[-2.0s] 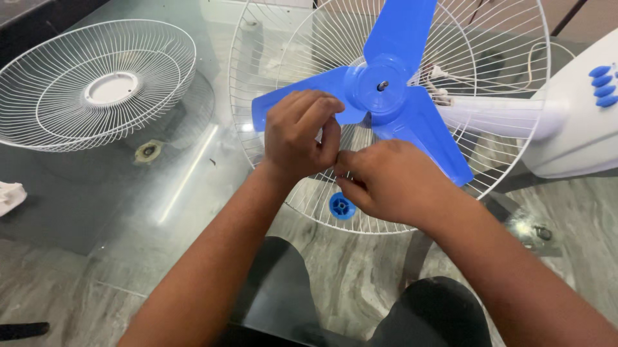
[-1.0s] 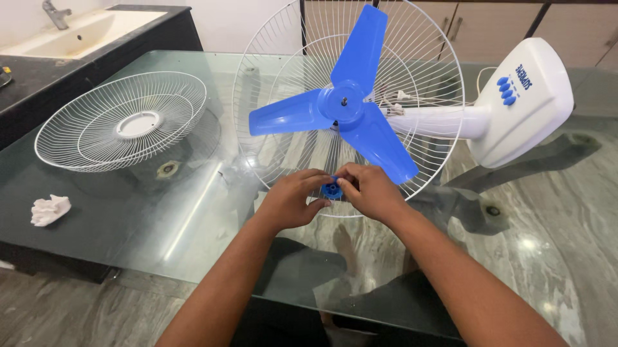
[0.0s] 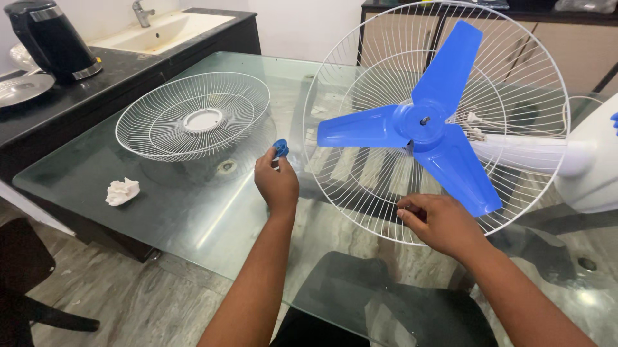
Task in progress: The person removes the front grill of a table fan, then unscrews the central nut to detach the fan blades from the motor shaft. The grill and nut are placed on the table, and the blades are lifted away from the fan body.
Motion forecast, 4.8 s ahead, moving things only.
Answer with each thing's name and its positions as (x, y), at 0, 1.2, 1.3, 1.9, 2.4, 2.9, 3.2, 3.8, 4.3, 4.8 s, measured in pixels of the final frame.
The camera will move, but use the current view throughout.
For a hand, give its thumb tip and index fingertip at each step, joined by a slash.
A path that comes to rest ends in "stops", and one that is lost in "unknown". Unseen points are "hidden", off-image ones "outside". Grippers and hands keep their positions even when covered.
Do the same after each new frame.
blue plastic fan nut: (280, 148) (259, 165) stops
left hand: (281, 157)/(275, 147) (282, 172)/(261, 170) (287, 170)/(264, 165) (304, 117)/(292, 109) (293, 119)/(327, 124) (301, 121)/(329, 127) (309, 122)/(330, 128) (320, 130)/(331, 127) (326, 133)/(331, 128) (331, 139)/(330, 129)
right hand: (401, 213)/(402, 207) (401, 216)/(401, 209) (406, 212)/(406, 205) (460, 182)/(500, 137) (512, 193)/(459, 195) (485, 177)/(474, 180) (491, 177)/(479, 184) (490, 179)/(510, 163) (483, 177)/(535, 160) (450, 185)/(517, 155)

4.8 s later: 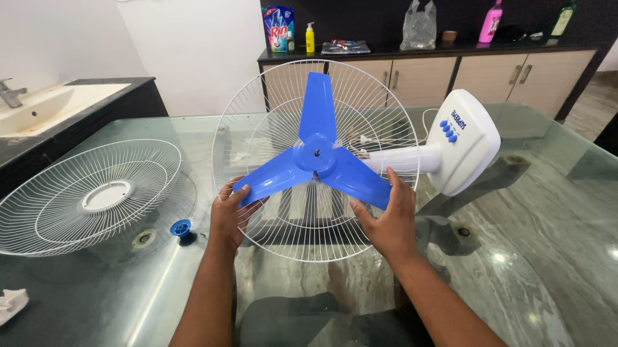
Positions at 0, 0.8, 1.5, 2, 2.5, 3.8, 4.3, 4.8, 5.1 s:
left hand: (246, 186)/(244, 177) (237, 182)/(245, 178) (241, 183)/(240, 178) (228, 184)/(205, 181) (308, 169)/(293, 164) (296, 181)/(295, 177) (296, 181)/(294, 177) (292, 176)/(292, 174) (290, 179)/(293, 174)
right hand: (353, 203)/(391, 168) (348, 219)/(368, 181) (346, 207)/(356, 195) (329, 185)/(319, 188) (314, 204)/(310, 201) (308, 205)/(311, 204) (306, 205)/(310, 206) (300, 211)/(308, 210) (300, 212)/(307, 206)

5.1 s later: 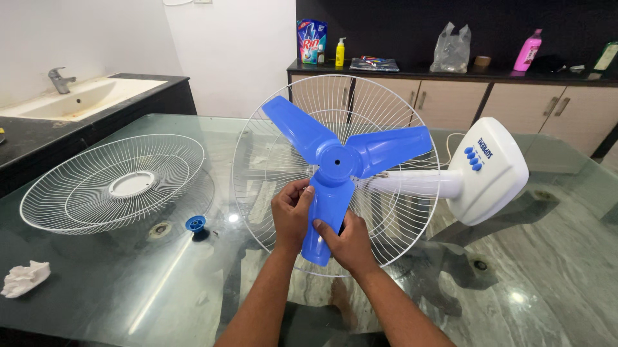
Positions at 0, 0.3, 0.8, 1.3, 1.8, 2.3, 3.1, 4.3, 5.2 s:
blue three-blade fan propeller: (336, 163) (337, 164) (336, 160) (326, 160) (293, 170) (315, 162) (305, 170) (281, 158) (286, 180)
left hand: (309, 188)/(312, 183) (309, 190)/(312, 184) (314, 181)/(311, 171) (331, 195)/(317, 166) (289, 179)/(315, 170) (292, 181)/(307, 171) (284, 179)/(293, 173) (279, 186)/(279, 173) (267, 182)/(289, 164)
right hand: (316, 222)/(323, 217) (317, 221)/(324, 217) (327, 217)/(332, 194) (329, 226)/(335, 179) (304, 232)/(333, 183) (315, 223)/(352, 182) (321, 226)/(343, 183) (329, 212)/(359, 178) (349, 203)/(379, 174)

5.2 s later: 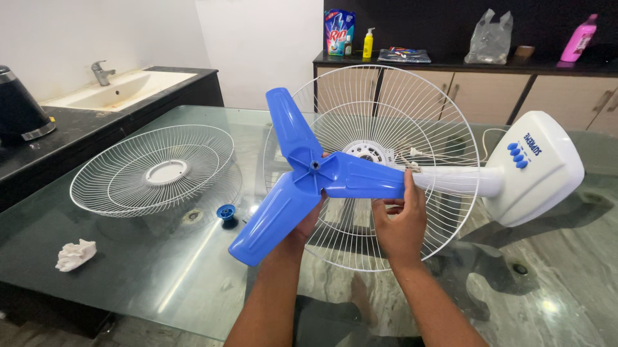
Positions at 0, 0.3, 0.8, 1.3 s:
blue three-blade fan propeller: (313, 172) (318, 176) (327, 184) (328, 181)
left hand: (295, 173)/(316, 156) (299, 182)/(315, 178) (331, 194)/(337, 198) (338, 195)/(345, 192)

